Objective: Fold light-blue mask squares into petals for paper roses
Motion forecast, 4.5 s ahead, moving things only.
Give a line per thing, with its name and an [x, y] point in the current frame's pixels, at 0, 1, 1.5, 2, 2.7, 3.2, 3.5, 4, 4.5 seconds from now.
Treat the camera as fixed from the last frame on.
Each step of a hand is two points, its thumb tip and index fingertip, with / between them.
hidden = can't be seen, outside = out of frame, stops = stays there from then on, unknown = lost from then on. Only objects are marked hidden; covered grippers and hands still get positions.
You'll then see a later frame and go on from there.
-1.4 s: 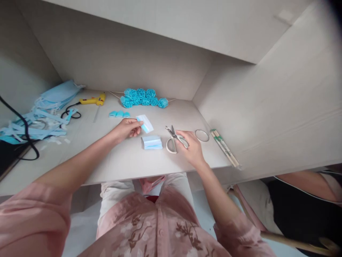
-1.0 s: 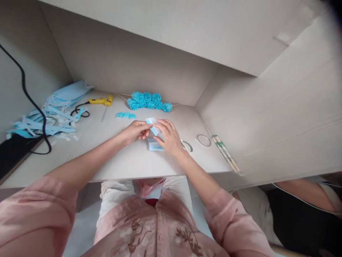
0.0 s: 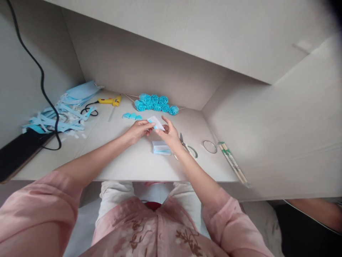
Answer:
light-blue mask square: [156, 124] [156, 122] [159, 125] [155, 122] [155, 122] [157, 124] [157, 123] [160, 125] [159, 131]
left hand: [156, 124]/[151, 128] [156, 124]/[152, 129] [158, 126]/[155, 132] [155, 122]/[152, 126] [158, 126]/[153, 132] [159, 127]/[154, 133] [159, 128]/[154, 133] [159, 128]/[154, 131] [160, 130]/[155, 136]
right hand: [155, 129]/[161, 117] [160, 124]/[159, 116] [157, 130]/[158, 117] [160, 133]/[157, 118] [158, 129]/[158, 130] [159, 129]/[160, 119] [159, 128]/[158, 120] [158, 129]/[158, 125] [160, 127]/[159, 126]

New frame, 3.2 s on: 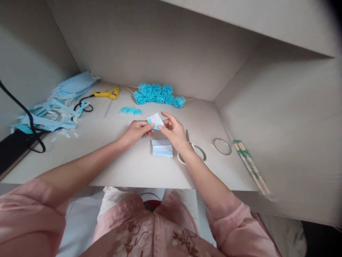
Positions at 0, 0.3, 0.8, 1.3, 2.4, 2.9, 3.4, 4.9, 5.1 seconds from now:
light-blue mask square: [156, 121] [156, 119] [159, 122] [158, 129] [159, 131] [157, 131] [156, 128] [159, 131] [160, 134]
left hand: [157, 125]/[153, 132] [157, 126]/[152, 132] [157, 126]/[152, 130] [159, 128]/[153, 136] [160, 130]/[154, 137] [159, 126]/[154, 134] [155, 125]/[152, 130] [159, 130]/[152, 137] [160, 132]/[153, 138]
right hand: [159, 126]/[160, 115] [158, 126]/[158, 116] [157, 127]/[157, 122] [158, 125]/[159, 122] [159, 125]/[159, 123] [163, 127]/[158, 127] [164, 121]/[158, 115] [163, 122]/[159, 122] [161, 124]/[161, 126]

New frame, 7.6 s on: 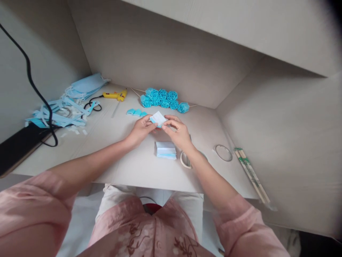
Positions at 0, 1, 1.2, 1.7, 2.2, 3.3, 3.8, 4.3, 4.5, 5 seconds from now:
light-blue mask square: [158, 119] [164, 125] [166, 124] [165, 131] [162, 133] [162, 130] [162, 130] [161, 130] [163, 131] [165, 127]
left hand: [161, 124]/[158, 120] [162, 128]/[160, 115] [164, 127]/[163, 121] [165, 131]/[159, 137] [165, 130]/[161, 135] [162, 126]/[159, 131] [163, 128]/[161, 128] [163, 127]/[159, 128] [163, 127]/[159, 129] [162, 123]/[160, 129]
right hand: [162, 127]/[162, 126] [162, 129]/[165, 115] [163, 128]/[167, 114] [165, 126]/[165, 125] [166, 130]/[164, 128] [164, 127]/[164, 119] [164, 128]/[163, 120] [163, 128]/[162, 120] [161, 130]/[162, 120] [165, 127]/[167, 115]

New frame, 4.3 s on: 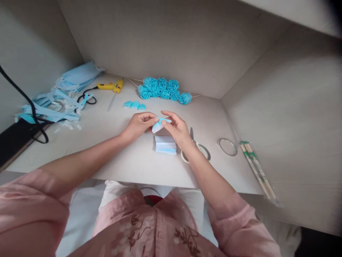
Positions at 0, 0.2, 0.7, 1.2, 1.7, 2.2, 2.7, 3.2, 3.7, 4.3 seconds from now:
light-blue mask square: [160, 124] [161, 124] [164, 121] [163, 122] [164, 126] [162, 122] [160, 117] [159, 115] [159, 116] [160, 118]
left hand: [161, 120]/[158, 122] [162, 120]/[158, 123] [160, 116]/[158, 123] [161, 119]/[157, 124] [165, 125]/[158, 130] [163, 122]/[157, 127] [161, 117]/[154, 123] [160, 117]/[153, 122] [163, 119]/[155, 123] [164, 121]/[157, 125]
right hand: [161, 122]/[161, 113] [159, 123]/[160, 113] [164, 120]/[166, 107] [164, 121]/[166, 106] [163, 121]/[164, 108] [162, 122]/[162, 109] [168, 119]/[167, 104] [160, 124]/[158, 124] [162, 122]/[163, 122] [161, 122]/[160, 115]

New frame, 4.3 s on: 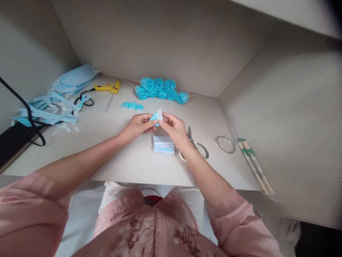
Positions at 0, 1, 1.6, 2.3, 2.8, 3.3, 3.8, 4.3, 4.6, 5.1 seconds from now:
light-blue mask square: [157, 118] [157, 125] [157, 124] [156, 122] [159, 127] [155, 119] [154, 119] [156, 122] [161, 129] [162, 131]
small white tape piece: hidden hidden hidden hidden hidden hidden hidden [188, 127] [176, 129] [165, 128]
left hand: [161, 121]/[155, 125] [161, 127]/[156, 128] [161, 124]/[156, 126] [160, 123]/[154, 125] [160, 128]/[155, 129] [157, 121]/[153, 123] [156, 121]/[151, 123] [160, 125]/[154, 127] [165, 132]/[159, 133] [165, 133]/[159, 135]
right hand: [158, 122]/[158, 114] [162, 123]/[157, 123] [163, 123]/[155, 123] [162, 121]/[159, 112] [168, 114]/[166, 108] [192, 125]/[189, 124] [188, 130]/[186, 131] [191, 129]/[189, 128] [179, 130]/[175, 130] [170, 131]/[164, 131]

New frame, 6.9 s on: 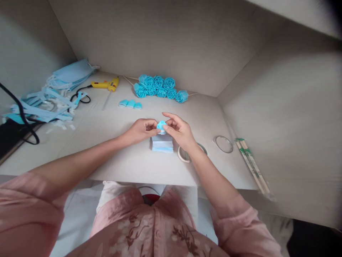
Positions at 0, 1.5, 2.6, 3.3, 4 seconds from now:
small white tape piece: [181, 128] [181, 128] hidden [182, 128] [183, 118]
right hand: [164, 126]/[162, 114] [187, 128]/[185, 132] [182, 131]/[181, 131] [185, 128]/[184, 130] [185, 121]/[181, 121]

